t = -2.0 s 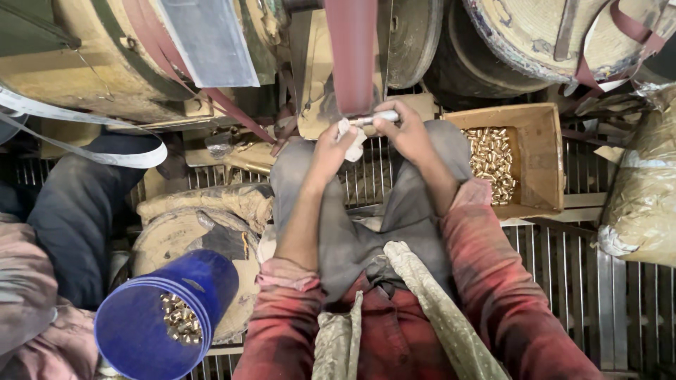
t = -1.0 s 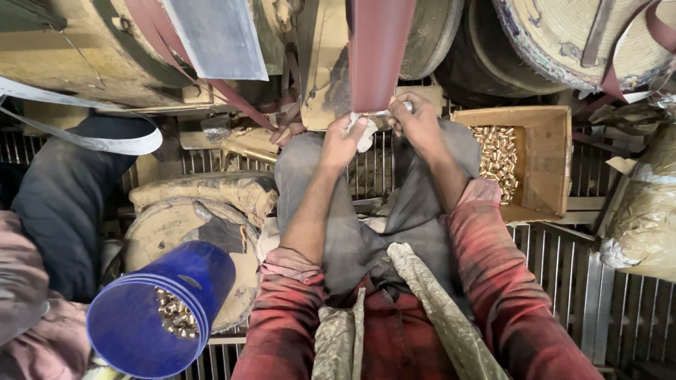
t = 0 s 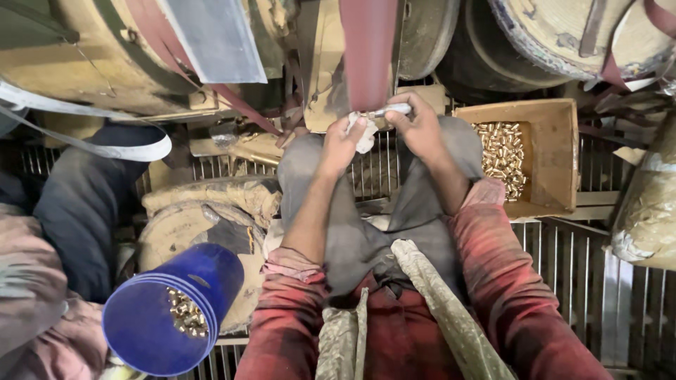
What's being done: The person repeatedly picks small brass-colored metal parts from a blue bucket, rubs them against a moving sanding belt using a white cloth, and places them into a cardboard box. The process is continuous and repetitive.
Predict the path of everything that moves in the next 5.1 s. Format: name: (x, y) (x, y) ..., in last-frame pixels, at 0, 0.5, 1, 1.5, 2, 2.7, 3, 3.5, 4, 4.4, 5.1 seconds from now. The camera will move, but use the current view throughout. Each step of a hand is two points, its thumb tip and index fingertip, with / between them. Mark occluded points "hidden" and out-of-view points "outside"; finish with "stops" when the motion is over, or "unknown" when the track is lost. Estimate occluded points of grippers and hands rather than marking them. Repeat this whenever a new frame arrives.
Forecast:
white cloth: (364, 134) (365, 133) (365, 131) (361, 156) (278, 190) (204, 243) (181, 260) (248, 228) (324, 204) (324, 202) (345, 189)
silver metal holder rod: (393, 109) (394, 110) (390, 108) (400, 156) (556, 150) (478, 151) (445, 151) (388, 152) (343, 195) (350, 193) (382, 185)
small brass part: (367, 114) (369, 115) (368, 113) (375, 145) (545, 138) hidden hidden hidden hidden hidden hidden
small brass part: hidden hidden hidden hidden hidden hidden hidden (261, 214) hidden hidden (388, 172)
left hand: (364, 117)/(371, 120) (366, 116)/(372, 114) (365, 113)/(372, 111) (364, 153)/(367, 132) (283, 190)/(272, 171) (198, 257)/(193, 256) (186, 254)/(180, 258) (258, 235)/(247, 218) (327, 213)/(323, 195) (321, 205)/(323, 187) (311, 179)/(326, 157)
right hand: (387, 113)/(391, 105) (390, 102)/(389, 107) (392, 87)/(388, 109) (385, 159)/(393, 140) (539, 148)/(534, 147) (509, 157)/(511, 156) unknown

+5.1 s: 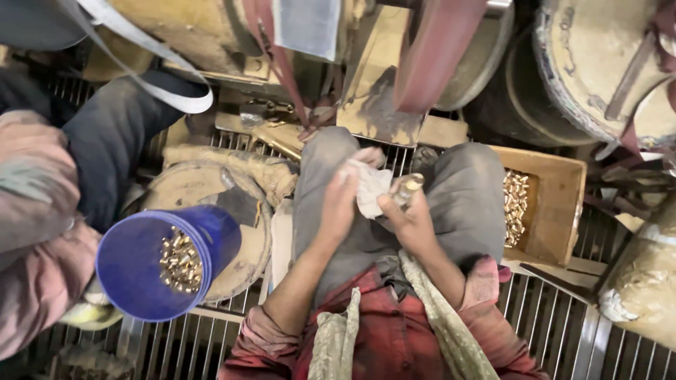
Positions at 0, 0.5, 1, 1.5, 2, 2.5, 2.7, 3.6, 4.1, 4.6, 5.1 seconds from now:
white cloth: (371, 187) (355, 179) (371, 198) (398, 188) (391, 173) (374, 169) (385, 184) (385, 197) (348, 175) (384, 181) (374, 180)
silver metal holder rod: (405, 193) (431, 191) (422, 193) (441, 188) (456, 187) (448, 198) (455, 199) (426, 206) (431, 194) (405, 198) (409, 197)
small brass part: (414, 183) (440, 181) (437, 183) (458, 178) (475, 181) (465, 196) (471, 198) (436, 202) (443, 190) (409, 189) (414, 186)
left hand: (345, 167)/(362, 152) (301, 164)/(326, 153) (332, 176)/(355, 171) (363, 187)/(350, 166) (354, 189)/(359, 184) (317, 179)/(336, 165) (333, 183)/(348, 173) (385, 206)/(379, 175) (355, 179)/(334, 172) (367, 177)/(382, 176) (366, 179)/(370, 166)
right hand: (383, 196)/(393, 191) (407, 188)/(416, 187) (398, 195)/(409, 192) (421, 186)/(428, 184) (432, 186)/(445, 183) (420, 194)/(435, 193) (425, 194)/(441, 193) (400, 207)/(405, 204) (410, 195)/(413, 178) (387, 197)/(397, 173) (387, 198)/(397, 170)

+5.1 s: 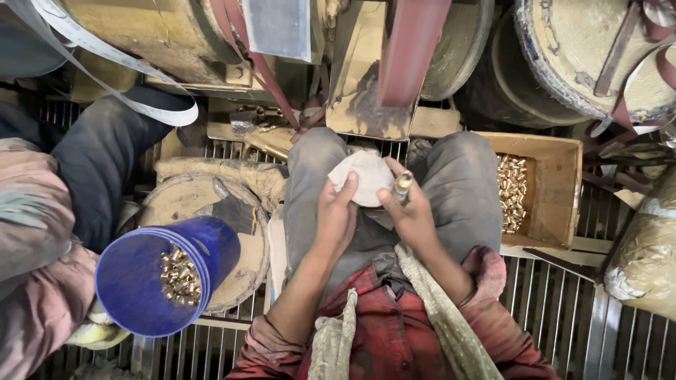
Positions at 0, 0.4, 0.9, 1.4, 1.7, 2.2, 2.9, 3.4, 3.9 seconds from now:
white cloth: (363, 177) (370, 183) (380, 182) (385, 188) (340, 173) (297, 180) (362, 170) (374, 154) (380, 134)
silver metal holder rod: (400, 192) (405, 190) (407, 188) (411, 185) (422, 179) (417, 182) (410, 179) (408, 143) (416, 121)
small brass part: (405, 180) (412, 178) (415, 175) (422, 171) (432, 165) (405, 165) (386, 173) (384, 142) (391, 122)
left hand: (355, 177)/(359, 163) (348, 175)/(354, 164) (369, 183)/(370, 165) (397, 193)/(400, 160) (349, 166)/(335, 139) (308, 184)/(288, 165) (361, 173)/(364, 153) (375, 144)/(384, 139) (385, 124)/(390, 130)
right hand: (377, 194)/(386, 165) (385, 193)/(385, 176) (388, 192)/(388, 179) (396, 190)/(390, 173) (406, 178)/(401, 165) (407, 185)/(413, 170) (401, 185)/(401, 166) (409, 149)/(408, 137) (412, 123)/(412, 117)

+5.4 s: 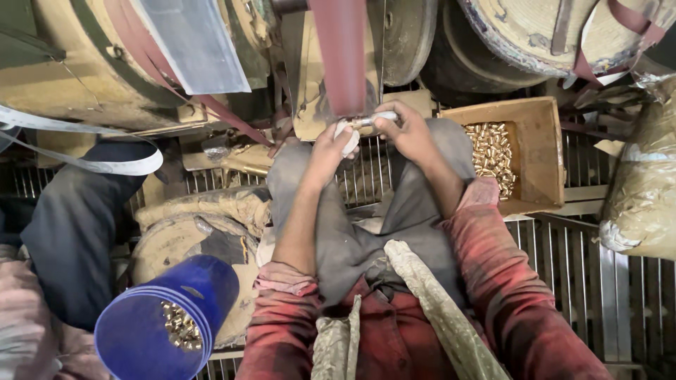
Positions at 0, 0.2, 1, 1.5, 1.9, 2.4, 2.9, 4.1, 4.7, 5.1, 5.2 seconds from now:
white cloth: (348, 138) (350, 135) (349, 133) (349, 137) (350, 135) (351, 135) (347, 141) (351, 136) (343, 150) (342, 168) (340, 166)
silver metal holder rod: (380, 117) (381, 114) (380, 112) (379, 116) (379, 114) (382, 114) (381, 124) (380, 114) (380, 153) (379, 174) (380, 164)
small brass part: (356, 122) (356, 120) (356, 118) (354, 121) (355, 121) (355, 121) (356, 127) (355, 121) (355, 144) (357, 160) (355, 158)
left hand: (348, 127)/(355, 129) (351, 125)/(358, 127) (350, 122)/(357, 121) (349, 126)/(356, 126) (351, 123)/(359, 123) (352, 120)/(359, 119) (349, 132)/(355, 128) (353, 122)/(355, 120) (343, 148)/(351, 133) (348, 161)/(355, 150) (347, 159)/(353, 147)
right hand: (377, 121)/(377, 114) (376, 119)/(377, 111) (374, 115)/(374, 108) (376, 122)/(378, 113) (375, 118)/(376, 112) (379, 106)/(377, 114) (375, 127)/(375, 117) (379, 102)/(377, 114) (369, 155)/(374, 148) (382, 159)/(372, 169) (377, 163)/(372, 159)

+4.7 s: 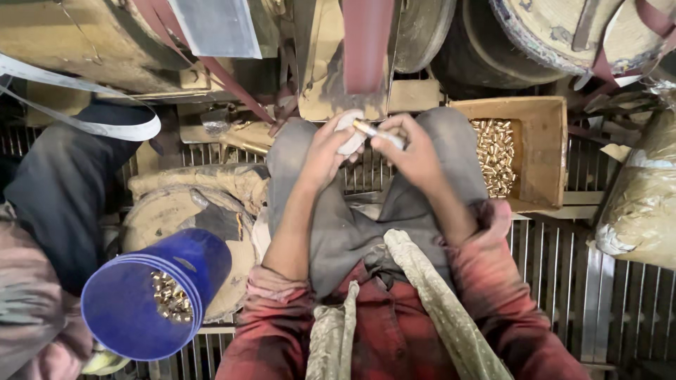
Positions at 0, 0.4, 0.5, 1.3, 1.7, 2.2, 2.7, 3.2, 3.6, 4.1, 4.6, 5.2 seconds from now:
white cloth: (350, 132) (347, 150) (346, 148) (355, 118) (357, 118) (338, 134) (138, 268) (142, 263) (144, 260) (308, 193) (290, 175) (347, 149)
silver metal holder rod: (388, 138) (384, 159) (386, 149) (388, 99) (391, 98) (439, 114) (483, 130) (520, 144) (450, 130) (355, 194) (393, 176) (384, 134)
small brass part: (362, 127) (363, 143) (362, 141) (363, 102) (364, 101) (436, 102) hidden hidden hidden hidden hidden hidden
small brass part: hidden hidden hidden hidden hidden hidden hidden hidden (169, 240) (330, 192) (374, 158) (358, 137)
left hand: (350, 130)/(359, 115) (354, 143)/(362, 132) (353, 141)/(360, 130) (357, 106)/(364, 110) (363, 103)/(369, 105) (351, 141)/(342, 117) (148, 258)/(142, 256) (167, 279)/(161, 277) (165, 254)/(157, 243) (322, 198)/(321, 182) (299, 179)/(280, 153) (350, 141)/(357, 134)
right hand: (376, 139)/(382, 132) (389, 143)/(377, 153) (383, 148)/(378, 143) (381, 103)/(384, 96) (383, 97)/(382, 98) (429, 119)/(429, 115) (509, 148)/(509, 154) (525, 122)/(516, 123) (445, 146)/(453, 132) (344, 203)/(340, 186) (393, 164)/(376, 175) (384, 141)/(382, 128)

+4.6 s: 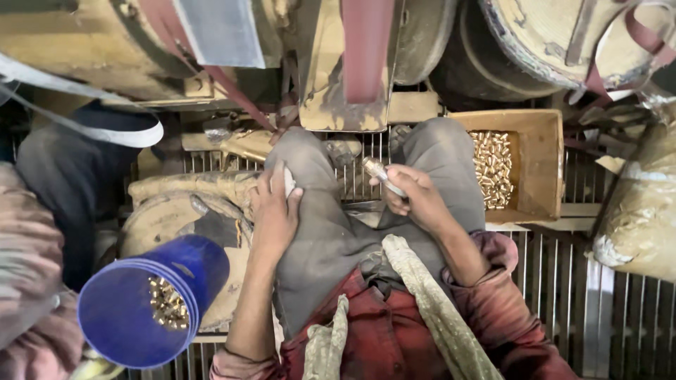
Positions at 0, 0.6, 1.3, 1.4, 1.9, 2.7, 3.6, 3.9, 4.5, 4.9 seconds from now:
white cloth: (288, 183) (346, 158) (355, 128) stops
silver metal holder rod: (392, 185) (383, 143) (389, 110) (392, 110) (386, 109) stops
small brass part: (373, 167) (358, 146) (364, 115) stops
left hand: (298, 187)/(280, 160) (349, 150)/(356, 143) (359, 117)/(364, 120) (359, 119)/(364, 119) (358, 117)/(363, 115) (360, 119)/(365, 122) (356, 119)/(361, 117) (356, 120)/(363, 117) (359, 115)/(366, 115) (359, 114)/(366, 113)
right hand: (392, 173)/(375, 183) (383, 150)/(381, 137) (384, 111)/(384, 106) (384, 109)/(383, 107) (384, 116)/(384, 107) (384, 110)/(384, 107) (380, 117)/(383, 106) (382, 119)/(386, 110) (380, 108)/(382, 108) (386, 96)/(382, 110)

